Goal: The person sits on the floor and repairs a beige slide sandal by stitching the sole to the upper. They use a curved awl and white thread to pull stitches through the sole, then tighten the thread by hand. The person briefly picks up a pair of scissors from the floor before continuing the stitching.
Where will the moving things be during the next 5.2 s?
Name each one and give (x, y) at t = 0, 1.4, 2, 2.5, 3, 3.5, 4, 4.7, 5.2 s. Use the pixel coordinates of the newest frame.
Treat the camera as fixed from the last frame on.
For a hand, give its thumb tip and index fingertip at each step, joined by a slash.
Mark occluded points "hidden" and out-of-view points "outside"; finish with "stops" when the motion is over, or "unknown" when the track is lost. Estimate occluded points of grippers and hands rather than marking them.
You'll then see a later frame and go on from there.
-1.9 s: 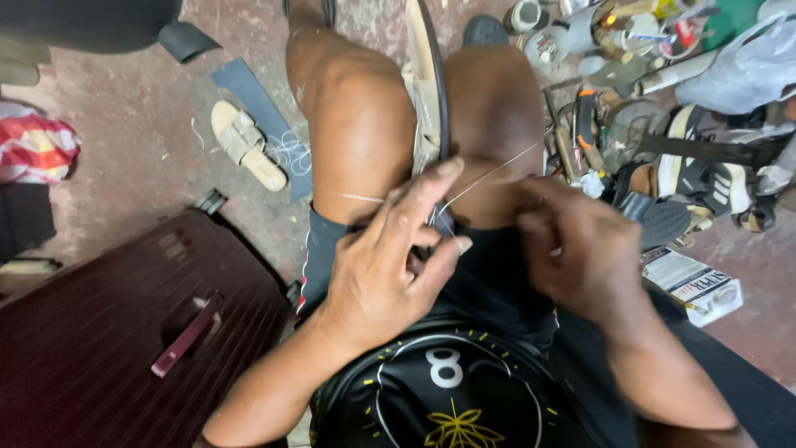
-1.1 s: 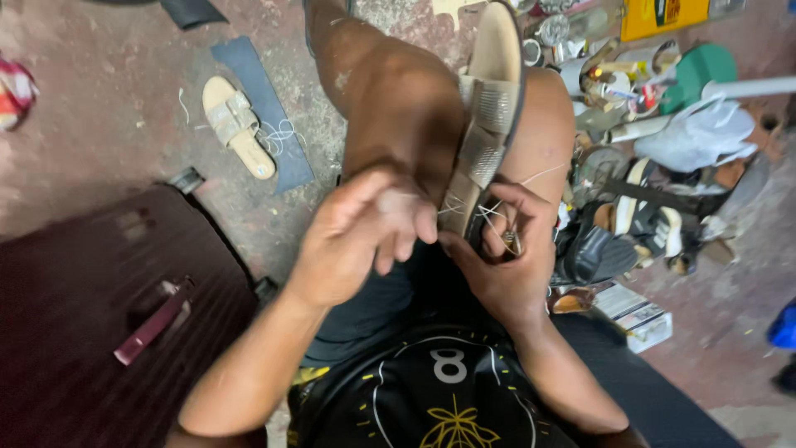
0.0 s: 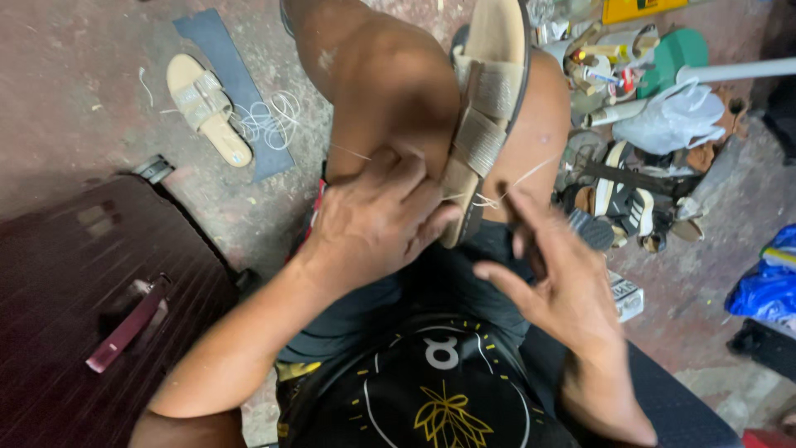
beige slide sandal with sparkly straps: (485, 122) (487, 124) (504, 102) (512, 102) (510, 101) (489, 132) (484, 139) stops
yellow-handled awl: hidden hidden (544, 238) (573, 233) (587, 233) hidden hidden hidden hidden
white thread: (458, 198) (487, 199) (371, 130) (403, 132) (409, 130) (411, 138) (412, 145) (402, 145) (408, 150)
left hand: (452, 210)/(432, 194) (445, 210)/(437, 197) (520, 190)/(521, 152) (476, 200)/(469, 156) (528, 206)/(492, 156) (494, 221)/(491, 143) (491, 226)/(493, 140) (493, 227)/(480, 167) (494, 231)/(477, 169)
right hand: (479, 268)/(525, 169) (568, 160)/(559, 194) (476, 233)/(530, 221) (498, 234)/(553, 199) (558, 235)/(572, 218) (560, 222)/(552, 201) (532, 217)/(516, 190) (535, 218)/(515, 188) (530, 213)/(512, 188)

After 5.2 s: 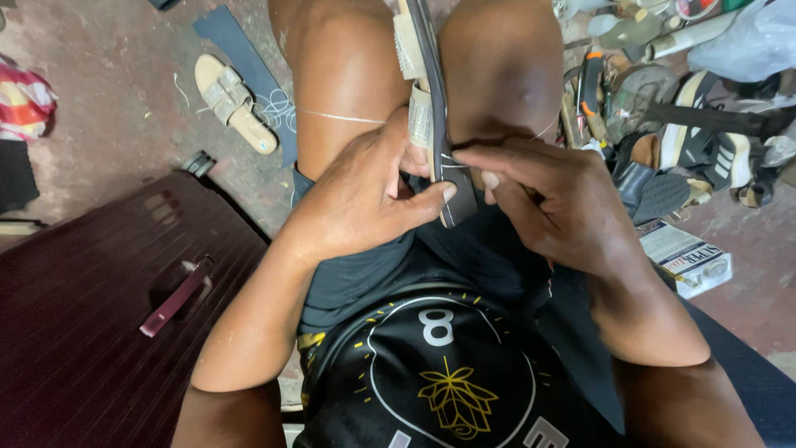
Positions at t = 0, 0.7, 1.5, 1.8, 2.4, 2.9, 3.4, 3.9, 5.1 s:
beige slide sandal with sparkly straps: (430, 100) (437, 94) (440, 81) (447, 72) (456, 74) (457, 80) (456, 76) (485, 60) (432, 68)
white thread: (348, 118) (349, 112) (313, 105) (322, 101) (325, 104) (325, 106) (303, 110) (269, 121) (312, 129)
left hand: (452, 195)/(430, 130) (442, 168)/(427, 141) (439, 128)/(419, 140) (445, 125)/(429, 135) (438, 129)/(426, 140) (439, 130)/(432, 137) (408, 122)/(401, 127) (358, 158)/(355, 157) (405, 144)/(385, 146)
right hand: (491, 173)/(464, 147) (521, 164)/(478, 143) (507, 129)/(508, 119) (509, 131)/(511, 121) (492, 137)/(491, 126) (478, 144)/(477, 132) (499, 137)/(511, 130) (517, 127)/(522, 117) (443, 135)/(481, 130)

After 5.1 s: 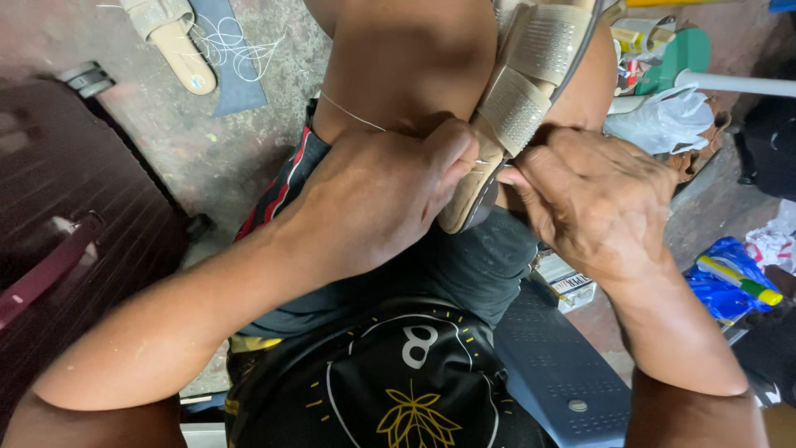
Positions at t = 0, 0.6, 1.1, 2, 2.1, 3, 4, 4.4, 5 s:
beige slide sandal with sparkly straps: (517, 97) (536, 97) (529, 112) (543, 110) (556, 111) (545, 95) (522, 98) (536, 100) (525, 103)
yellow-handled awl: hidden hidden (571, 148) hidden hidden hidden (537, 207) (548, 209) (548, 228)
white thread: (356, 117) (368, 119) (487, 165) (415, 136) (548, 180) (533, 168) (468, 171) (457, 142) (478, 174)
left hand: (462, 168)/(448, 166) (503, 222)/(468, 147) (500, 196)/(481, 149) (521, 205)/(545, 196) (513, 205)/(541, 200) (515, 230)/(577, 159) (441, 170)/(444, 189) (433, 123)/(411, 98) (476, 187)/(460, 158)
right hand: (493, 165)/(538, 175) (507, 163)/(566, 174) (523, 167)/(598, 178) (508, 244)/(550, 206) (499, 252)/(548, 188) (679, 129)/(686, 124) (457, 202)/(545, 154) (472, 195)/(554, 162) (491, 262)/(571, 161)

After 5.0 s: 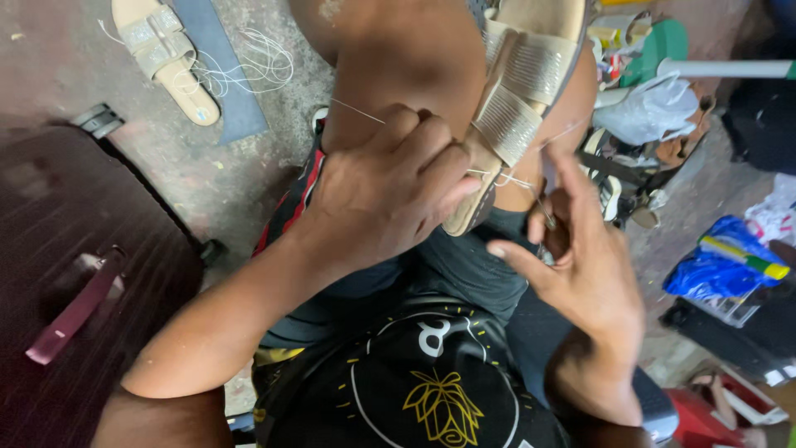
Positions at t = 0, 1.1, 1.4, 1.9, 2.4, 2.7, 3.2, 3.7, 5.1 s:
beige slide sandal with sparkly straps: (514, 106) (515, 114) (523, 110) (539, 104) (522, 115) (520, 119) (520, 122) (535, 123) (536, 115)
yellow-handled awl: (547, 217) (585, 206) hidden hidden hidden (564, 217) hidden hidden hidden
white thread: (478, 173) (376, 102) (526, 175) (484, 181) (388, 129) (537, 155) (534, 152) (520, 134) (522, 139)
left hand: (477, 185)/(460, 160) (484, 179)/(457, 164) (481, 176)/(447, 165) (503, 206)/(473, 153) (497, 207)/(480, 163) (499, 200)/(481, 161) (486, 192)/(493, 162) (507, 191)/(507, 157) (518, 161)/(507, 139)
right hand: (497, 254)/(562, 152) (640, 169)/(606, 192) (619, 130)/(594, 154) (651, 133)/(619, 150) (589, 193)/(567, 184) (536, 194)/(527, 166) (547, 192)/(536, 165) (548, 189)/(526, 173) (512, 178)/(527, 181)

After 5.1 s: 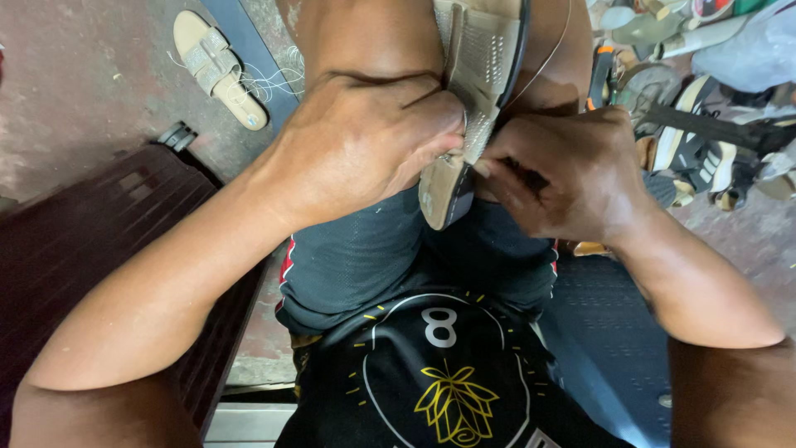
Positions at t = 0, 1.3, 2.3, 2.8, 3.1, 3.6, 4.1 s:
beige slide sandal with sparkly straps: (476, 93) (542, 75) (515, 95) (497, 113) (494, 110) (498, 102) (503, 94)
yellow-handled awl: hidden hidden (603, 158) (565, 175) hidden hidden hidden
white thread: (464, 122) (351, 220) (339, 152) (341, 160) (342, 148) (336, 142) (346, 147)
left hand: (463, 147)/(446, 125) (290, 203)/(308, 228) (455, 179)/(464, 153) (465, 180)/(468, 166) (442, 174)/(434, 170) (458, 159)/(438, 159) (495, 181)/(456, 133)
right hand: (486, 161)/(498, 165) (600, 132)/(591, 110) (561, 162)/(573, 154) (525, 172)/(532, 165) (516, 167)/(539, 170) (495, 156)/(531, 146) (495, 149)/(559, 161)

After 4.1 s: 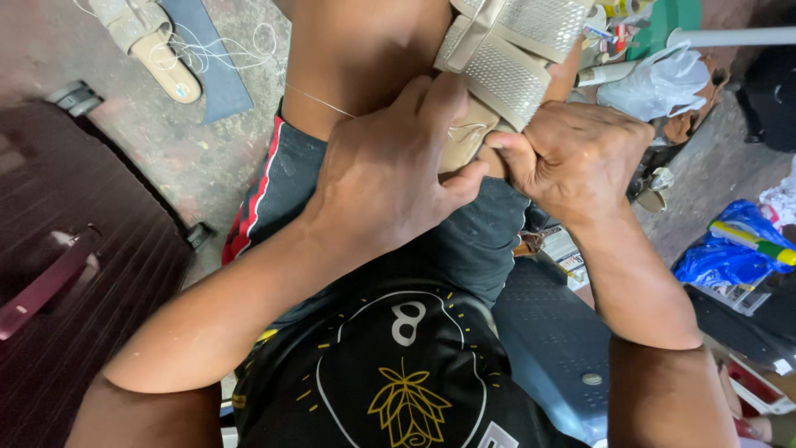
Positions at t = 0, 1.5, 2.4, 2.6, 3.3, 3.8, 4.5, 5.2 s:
beige slide sandal with sparkly straps: (500, 65) (507, 77) (465, 73) (448, 68) (428, 61) (437, 56) (457, 67) (446, 65)
yellow-handled awl: hidden hidden (543, 160) (521, 154) hidden hidden hidden hidden
white thread: (323, 102) (403, 117) (429, 120) (395, 103) (355, 76) (387, 89) (428, 103) (389, 91)
left hand: (486, 156)/(456, 96) (513, 182)/(529, 152) (404, 102)/(396, 88) (362, 76)/(366, 57) (309, 51)/(320, 34) (349, 58)/(362, 50) (402, 80)/(412, 67) (347, 63)/(359, 51)
right hand: (482, 125)/(538, 146) (521, 167)/(549, 164) (476, 141)/(519, 81) (453, 124)/(486, 94) (431, 110)/(438, 99) (463, 100)/(471, 95) (486, 124)/(493, 125) (471, 92)/(470, 87)

